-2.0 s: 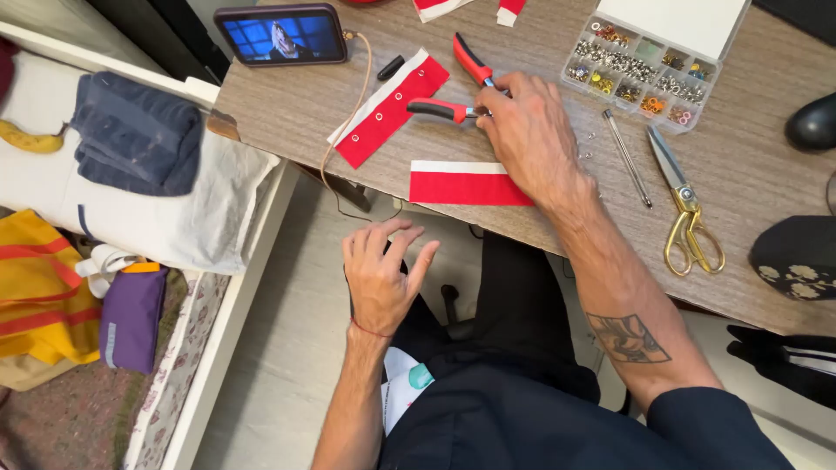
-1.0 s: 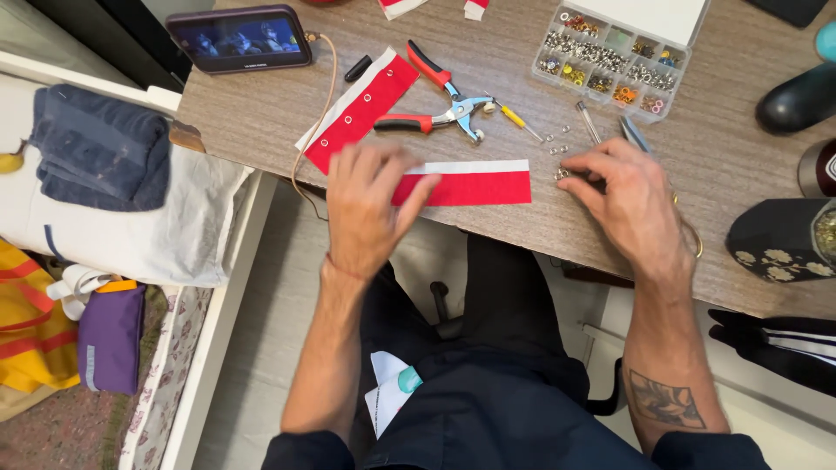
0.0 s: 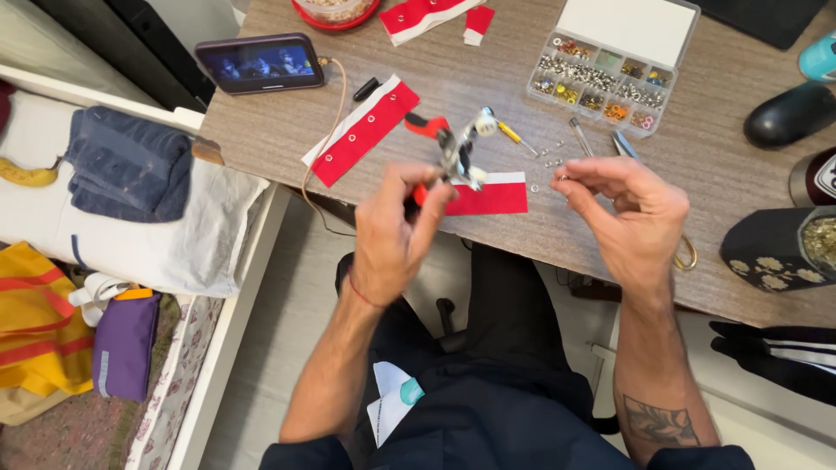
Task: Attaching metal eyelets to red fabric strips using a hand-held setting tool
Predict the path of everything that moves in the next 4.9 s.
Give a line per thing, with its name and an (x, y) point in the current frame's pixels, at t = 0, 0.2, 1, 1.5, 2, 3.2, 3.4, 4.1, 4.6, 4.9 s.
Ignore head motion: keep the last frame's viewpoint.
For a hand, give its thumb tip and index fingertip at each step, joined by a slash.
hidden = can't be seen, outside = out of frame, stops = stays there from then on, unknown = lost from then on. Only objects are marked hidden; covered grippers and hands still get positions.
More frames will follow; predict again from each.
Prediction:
red-handled eyelet setting pliers: (452, 159) (473, 206) (486, 254) (495, 280) (503, 332) (522, 361) (479, 328) (438, 303) (448, 332) (459, 344)
small silver eyelet socket: (562, 174) (546, 207) (530, 224) (539, 258) (528, 322) (544, 335) (492, 299) (439, 270) hidden hidden
thin silver eyelet ring: hidden hidden hidden hidden hidden hidden hidden hidden (537, 262) (530, 289)
left hand: (444, 190)/(437, 181) (466, 239)/(455, 224) (482, 279)/(468, 270) (489, 309)/(476, 298) (506, 360)/(484, 336) (517, 380)/(504, 385) (473, 355)/(479, 358) (443, 336)/(453, 334) (456, 367)/(467, 340) (460, 379)/(472, 351)
right hand: (556, 185)/(572, 164) (537, 219)/(555, 200) (525, 235)/(542, 211) (534, 268)/(536, 238) (520, 333)/(521, 299) (537, 336)/(526, 335) (556, 170)/(554, 163) (542, 240)/(548, 222) (538, 261)/(541, 265) (537, 297)/(539, 296)

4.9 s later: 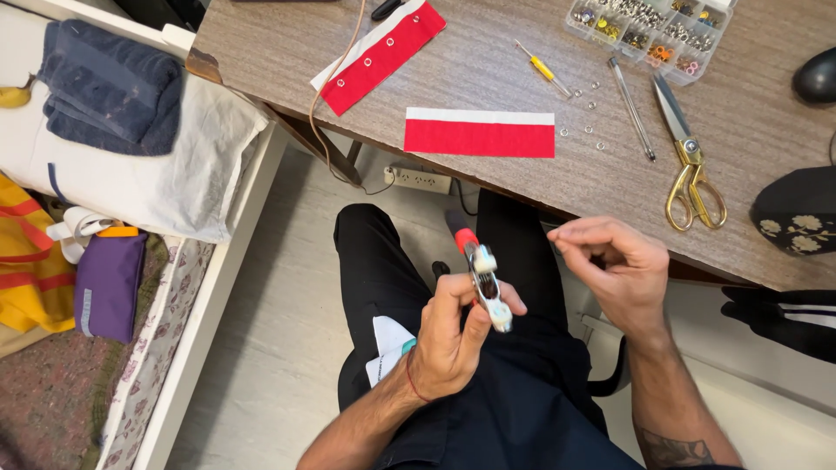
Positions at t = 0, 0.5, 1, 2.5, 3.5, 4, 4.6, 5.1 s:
red-handled eyelet setting pliers: (483, 277) (512, 293) (528, 311) (506, 328) (524, 296) (546, 268) (557, 263) (544, 274)
red fabric strip with white edge: (479, 133) (479, 133) (479, 133) (479, 133) (479, 133) (479, 133) (437, 165) (418, 216)
thin silver eyelet ring: (551, 235) (562, 262) (549, 287) (527, 311) hidden hidden hidden hidden
left hand: (482, 313)/(492, 289) (523, 334)/(521, 320) (533, 342)/(529, 330) (510, 361)/(505, 345) (536, 326)/(528, 320) (440, 148)/(422, 173) (400, 168)/(379, 162) (400, 207)/(346, 189)
right hand: (558, 243)/(561, 242) (565, 276)/(580, 264) (553, 299)/(560, 285) (523, 323)/(519, 305) (502, 342)/(499, 263) (520, 312)/(512, 250) (528, 308)/(522, 246) (550, 308)/(499, 269)

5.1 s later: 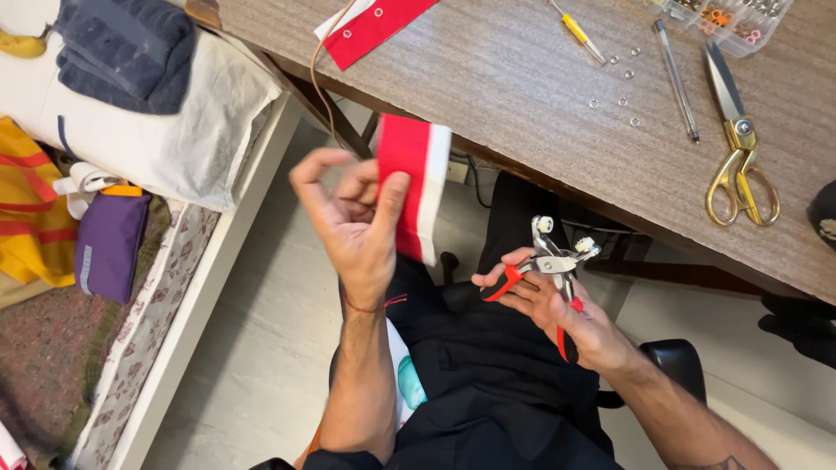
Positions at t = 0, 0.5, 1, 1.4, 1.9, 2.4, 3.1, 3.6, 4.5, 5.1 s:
red-handled eyelet setting pliers: (553, 264) (523, 291) (527, 298) (529, 302) (535, 303) (554, 329) (564, 346) (571, 360) (572, 360) (593, 353)
red fabric strip with white edge: (414, 185) (466, 237) (466, 265) (474, 277) (487, 280) (515, 324) (591, 363) (593, 383) (604, 423) (591, 426)
left hand: (397, 176)/(337, 151) (469, 256)/(464, 246) (478, 272)/(463, 229) (497, 283)/(486, 246) (507, 283)/(499, 258) (530, 310)/(535, 301) (541, 369)/(559, 357) (524, 399)/(575, 382) (595, 413)/(599, 413) outside/(582, 383)
right hand: (556, 302)/(503, 257) (512, 338)/(487, 282) (510, 337)/(503, 283) (505, 332)/(506, 274) (504, 333)/(512, 267) (522, 316)/(529, 293) (537, 340)/(544, 316) (518, 348)/(546, 323) (533, 341)/(552, 339) (516, 316)/(561, 319)

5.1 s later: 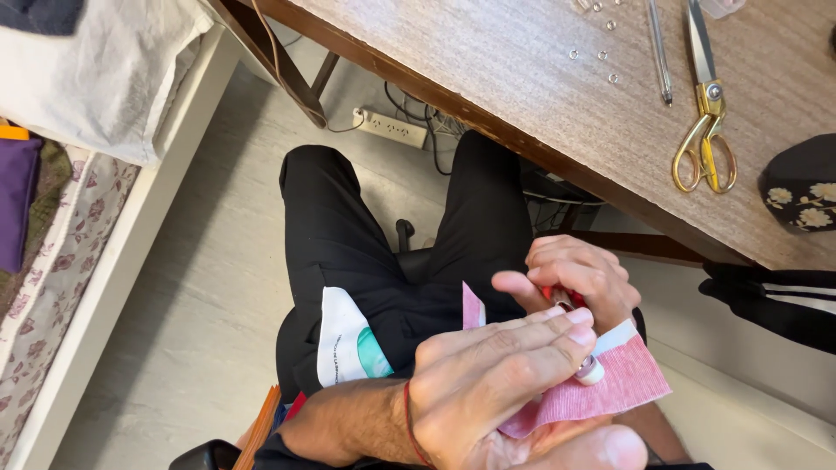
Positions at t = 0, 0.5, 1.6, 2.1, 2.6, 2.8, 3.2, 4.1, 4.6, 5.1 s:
red-handled eyelet setting pliers: (572, 313) (575, 280) (528, 336) (529, 313) (509, 305) (504, 303) (492, 298) (497, 254) (505, 266) (482, 232)
red fabric strip with white edge: (581, 389) (582, 334) (575, 380) (483, 384) (463, 382) (458, 369) (445, 352) (518, 332) (555, 329) (485, 292)
small silver eyelet socket: hidden hidden hidden hidden hidden hidden hidden (540, 302) (534, 318) hidden
left hand: (635, 449)/(581, 345) (437, 448)/(491, 214) (585, 427)/(611, 336) (460, 305)/(577, 325) (531, 250)/(542, 264) (509, 229)/(517, 242) (443, 223)/(536, 222) (541, 464)/(508, 319) (558, 366)/(530, 323) (459, 272)/(471, 267)
right hand: (492, 277)/(540, 279) (509, 243)/(508, 264) (519, 262)/(523, 286) (497, 256)/(509, 276) (508, 224)/(508, 233) (510, 224)/(507, 230) (510, 219)/(502, 219) (476, 252)/(455, 224) (476, 242)/(479, 207) (469, 220)/(470, 183)

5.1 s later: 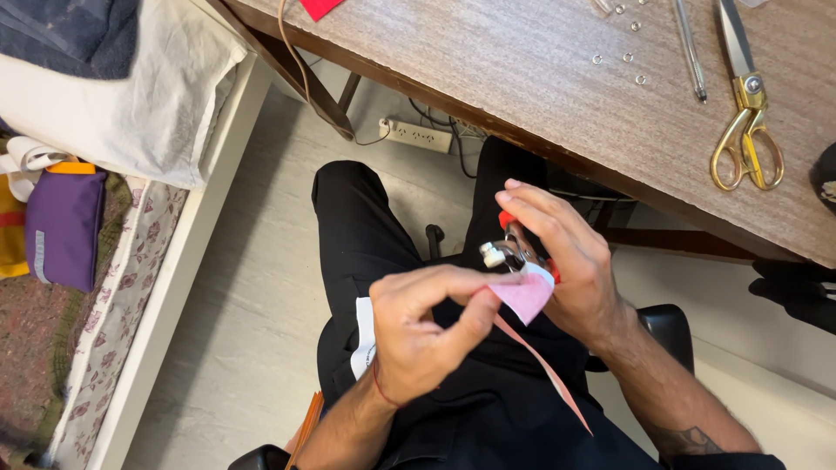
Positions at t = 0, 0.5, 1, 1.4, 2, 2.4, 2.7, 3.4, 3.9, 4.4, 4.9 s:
red-handled eyelet setting pliers: (517, 248) (505, 243) (517, 244) (514, 226) (525, 230) (517, 236) (488, 252) (513, 235) (508, 261) (507, 266) (530, 274)
red fabric strip with white edge: (524, 311) (504, 299) (483, 279) (489, 277) (494, 287) (388, 257) (388, 238) (401, 255) (463, 250) (469, 246) (493, 260)
left hand: (497, 291)/(509, 286) (469, 254)/(480, 259) (437, 234)/(454, 248) (442, 237)/(449, 226) (461, 284)/(443, 268) (376, 244)/(355, 228) (382, 232)/(370, 224) (397, 236)/(387, 227) (477, 240)/(460, 215) (488, 243)/(476, 209) (504, 269)/(495, 225)
right hand: (504, 237)/(504, 201) (522, 264)/(492, 202) (506, 240)/(500, 196) (514, 234)/(505, 191) (506, 250)/(502, 193) (523, 251)/(513, 222) (513, 235)/(500, 242) (521, 252)/(504, 253) (490, 287)/(516, 278) (490, 286)/(523, 273) (502, 261)/(511, 248)

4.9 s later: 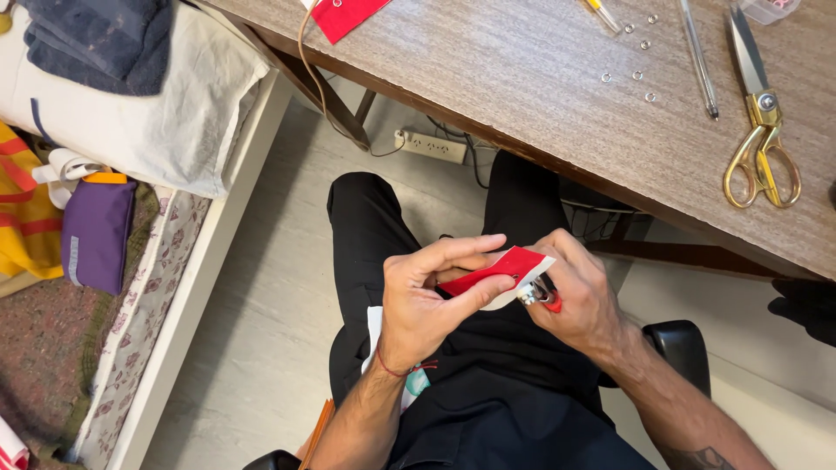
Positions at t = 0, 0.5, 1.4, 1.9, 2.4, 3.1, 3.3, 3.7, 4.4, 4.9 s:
red-handled eyelet setting pliers: (538, 287) (546, 294) (542, 280) (536, 269) (542, 256) (485, 96) (483, 92) (481, 90) (449, 99) (449, 99)
red fabric strip with white edge: (499, 274) (512, 297) (508, 270) (497, 257) (481, 274) (455, 367) (435, 380) (450, 382) (471, 393) (477, 374)
small silver eyelet socket: hidden hidden hidden hidden hidden (456, 357) (458, 413) (465, 397) (480, 390) (505, 424)
thin silver eyelet ring: hidden hidden (513, 262) (503, 253) (478, 266) hidden hidden hidden hidden hidden
left hand: (510, 283)/(501, 240) (559, 316)/(508, 257) (507, 258)/(501, 250) (494, 249)/(489, 250) (461, 262)/(456, 257) (441, 375)/(443, 376) (444, 432)/(439, 442) (449, 414)/(451, 428) (422, 407)/(464, 415) (481, 425)/(483, 455)
right hand: (510, 274)/(520, 261) (536, 264)/(533, 268) (510, 266)/(515, 235) (508, 287)/(520, 242) (516, 274)/(533, 217) (469, 123)/(517, 78) (467, 119)/(511, 70) (462, 117)/(505, 59) (538, 392)/(503, 390) (567, 369)/(557, 412)

